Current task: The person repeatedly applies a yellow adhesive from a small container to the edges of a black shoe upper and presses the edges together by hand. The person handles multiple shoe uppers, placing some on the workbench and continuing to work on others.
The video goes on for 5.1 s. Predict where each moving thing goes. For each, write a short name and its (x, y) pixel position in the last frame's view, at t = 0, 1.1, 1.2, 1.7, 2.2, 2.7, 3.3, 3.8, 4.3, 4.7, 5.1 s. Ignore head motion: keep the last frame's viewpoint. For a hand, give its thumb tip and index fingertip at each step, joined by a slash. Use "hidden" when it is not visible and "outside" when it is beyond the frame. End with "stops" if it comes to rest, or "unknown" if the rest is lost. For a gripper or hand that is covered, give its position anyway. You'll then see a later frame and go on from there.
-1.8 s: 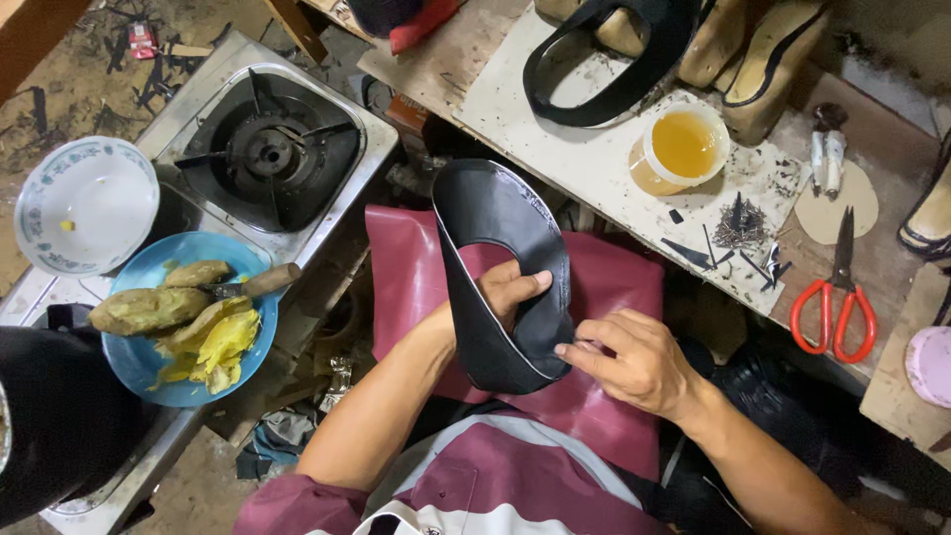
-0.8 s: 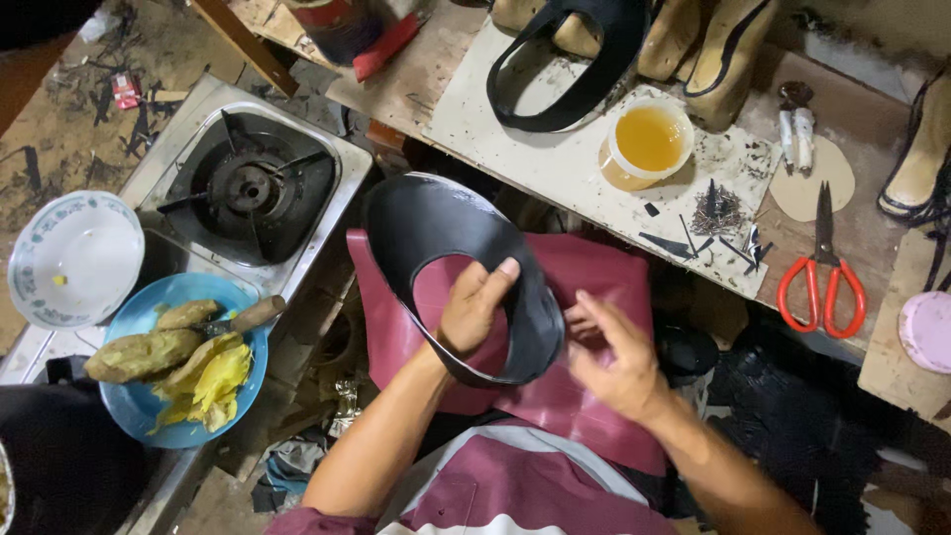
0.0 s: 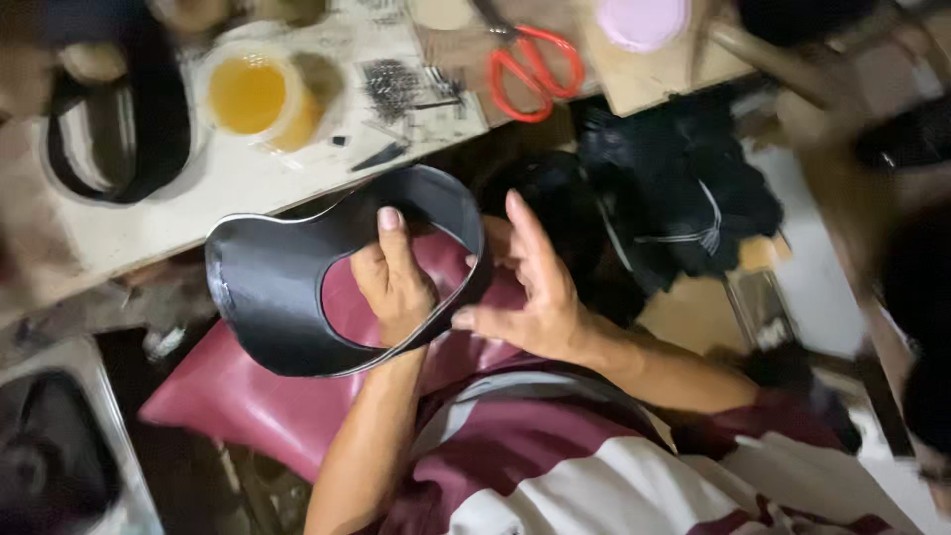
black shoe upper: (339, 270) (635, 384) (635, 377) hidden hidden hidden hidden hidden hidden hidden hidden
black shoe upper: (119, 104) (119, 104) (119, 104) (119, 104) (119, 104) (110, 77) (329, 354) (308, 357) (327, 354) (292, 354) (279, 335)
left hand: (394, 216)/(425, 209) (503, 289)/(506, 277) (503, 289)/(506, 276) (499, 280)/(511, 272) (355, 213)/(352, 194) (110, 166)/(150, 184) (352, 247)/(350, 244) (363, 243)/(363, 261) (362, 257)/(350, 269) (324, 279)/(307, 256) (306, 280)/(287, 248)
right hand: (468, 315)/(518, 194) (654, 371)/(682, 356) (652, 360)/(688, 372) (625, 320)/(648, 312) (583, 271)/(592, 239) (560, 212)/(564, 178) (374, 219)/(355, 185) (367, 243)/(350, 216) (358, 231)/(342, 202) (337, 232)/(314, 208) (220, 120)/(188, 35)

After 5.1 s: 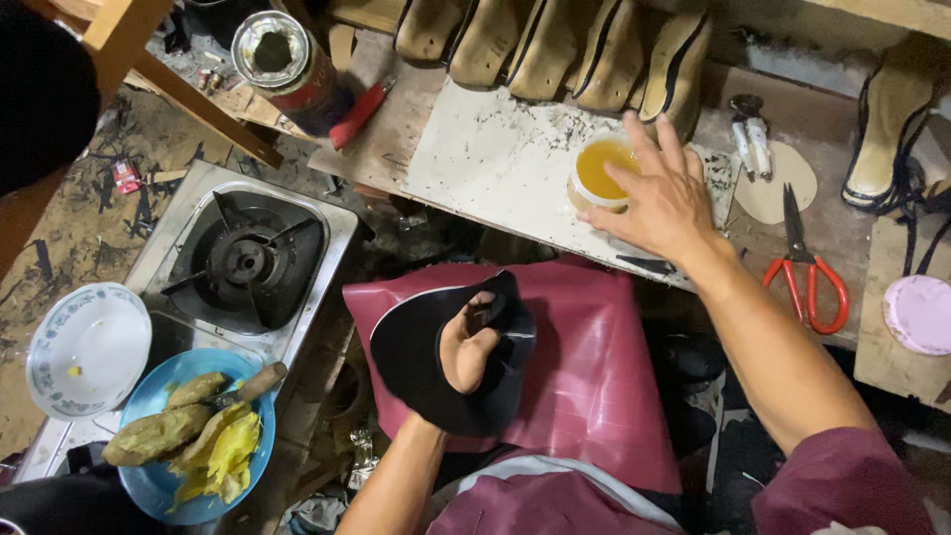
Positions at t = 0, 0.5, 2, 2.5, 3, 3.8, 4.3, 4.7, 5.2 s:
black shoe upper: (450, 354) (445, 302) (449, 330) (424, 340) (495, 355) (520, 343) (520, 316) (493, 363) (439, 360)
left hand: (498, 331)/(505, 299) (502, 316)/(522, 273) (494, 300)/(507, 275) (485, 303)/(486, 267) (532, 305)/(530, 270) (499, 306)/(522, 270) (513, 294)/(504, 270) (516, 312)/(497, 290) (526, 319)/(528, 310)
right hand: (567, 209)/(598, 154) (579, 294)/(568, 266) (600, 262)/(574, 253) (595, 212)/(607, 194) (569, 318)/(549, 297) (565, 336)/(552, 324) (543, 322)/(554, 271) (539, 311)/(547, 258) (575, 205)/(601, 166)

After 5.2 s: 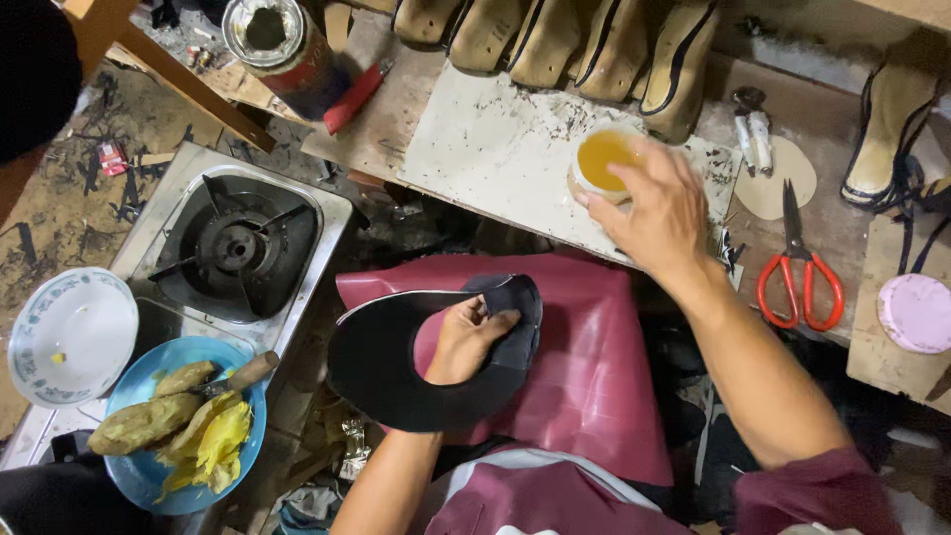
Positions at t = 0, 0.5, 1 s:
black shoe upper: (431, 354) (386, 314) (430, 328)
left hand: (521, 313)/(523, 304) (494, 295)/(502, 296) (515, 294)/(522, 291)
right hand: (573, 198)/(600, 159) (588, 236)/(598, 228) (554, 303)/(530, 278)

